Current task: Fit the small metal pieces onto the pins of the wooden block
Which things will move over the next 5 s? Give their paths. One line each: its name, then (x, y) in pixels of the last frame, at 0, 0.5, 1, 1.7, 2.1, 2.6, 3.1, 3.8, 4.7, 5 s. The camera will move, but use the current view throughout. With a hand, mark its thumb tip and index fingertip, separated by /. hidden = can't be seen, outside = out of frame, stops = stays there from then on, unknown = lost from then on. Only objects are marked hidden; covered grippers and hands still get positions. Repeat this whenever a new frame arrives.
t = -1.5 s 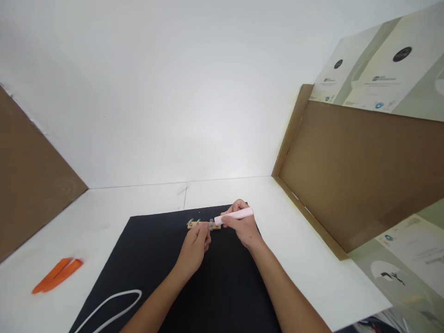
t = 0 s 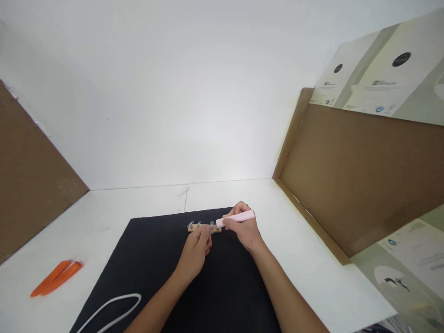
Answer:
small metal piece: (212, 228) (211, 229) (212, 228) (211, 228) (211, 229) (211, 229) (211, 230) (211, 231) (209, 230) (198, 224)
left hand: (212, 225)/(208, 241) (211, 225)/(208, 242) (211, 224)/(208, 242) (211, 224)/(208, 241) (209, 223)/(208, 241) (211, 224)/(208, 240) (210, 224)/(209, 241) (211, 224)/(209, 241) (208, 222)/(206, 240) (199, 216)/(200, 232)
right hand: (225, 220)/(236, 216) (221, 228)/(234, 221) (225, 220)/(237, 216) (223, 223)/(235, 218) (222, 227)/(233, 221) (223, 221)/(236, 217) (222, 226)/(235, 220) (222, 223)/(234, 219) (225, 221)/(238, 217) (227, 218)/(240, 216)

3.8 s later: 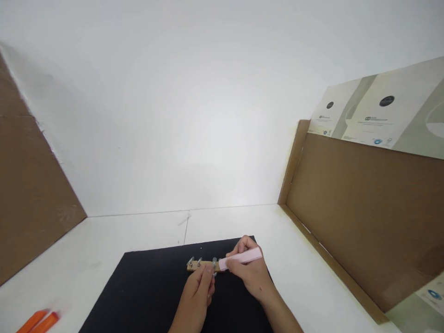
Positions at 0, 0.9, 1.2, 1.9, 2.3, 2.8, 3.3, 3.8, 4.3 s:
pink pen-shaped tool: (241, 258) (244, 256) (246, 253) (247, 253) (249, 251) (248, 249) (245, 252) (244, 254) (243, 255)
small metal piece: (214, 272) (212, 270) (200, 262) (213, 267) (213, 269) (211, 273) (213, 278) (209, 274) hidden
left hand: (215, 263)/(212, 285) (212, 261)/(209, 283) (202, 251)/(201, 272) (214, 265)/(213, 265) (218, 266)/(219, 274) (209, 273)/(212, 278) (211, 278)/(211, 282) (209, 273)/(212, 270) (208, 265)/(209, 267)
right hand: (227, 262)/(241, 256) (231, 259)/(246, 254) (233, 256)/(247, 252) (234, 256)/(248, 252) (236, 254)/(249, 250) (235, 252)/(246, 244) (233, 257)/(243, 250) (233, 259)/(242, 252) (232, 263)/(239, 254)

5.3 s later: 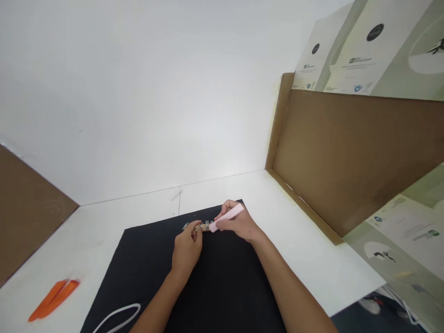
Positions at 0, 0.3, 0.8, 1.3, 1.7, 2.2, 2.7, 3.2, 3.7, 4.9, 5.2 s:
pink pen-shaped tool: (227, 217) (227, 217) (227, 217) (228, 216) (227, 217) (228, 216) (231, 210) (229, 204) (224, 208) (226, 209) (225, 214)
small metal piece: hidden hidden hidden hidden hidden (208, 233) (207, 232) (204, 226) stops
left hand: (200, 227)/(202, 222) (197, 234)/(199, 233) (200, 233)/(199, 230) (207, 239)/(208, 230) (213, 236)/(211, 224) (208, 232)/(210, 236) (205, 233)/(206, 234) (206, 230)/(206, 229) (204, 229)/(206, 229) stops
right hand: (217, 225)/(224, 216) (217, 224)/(224, 215) (216, 226)/(223, 216) (217, 224)/(224, 216) (217, 224)/(224, 216) (218, 224)/(225, 215) (221, 216)/(227, 207) (222, 206)/(231, 192) (216, 220)/(227, 194) (219, 216)/(229, 204) (217, 222)/(227, 209)

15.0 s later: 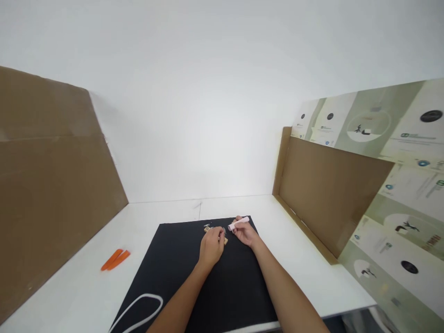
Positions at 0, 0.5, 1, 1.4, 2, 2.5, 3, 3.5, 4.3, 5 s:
left hand: (222, 232)/(225, 233) (220, 230)/(223, 231) (221, 230)/(222, 231) (221, 230)/(223, 232) (221, 230)/(223, 232) (221, 230)/(222, 232) (220, 229)/(222, 230) (219, 228)/(222, 229) (216, 226)/(217, 228) (218, 236)/(220, 238)
right hand: (235, 225)/(239, 221) (233, 225)/(238, 221) (231, 223)/(239, 221) (228, 220)/(234, 221) (230, 213)/(233, 216) (228, 216)/(233, 219) (231, 219)/(237, 216) stops

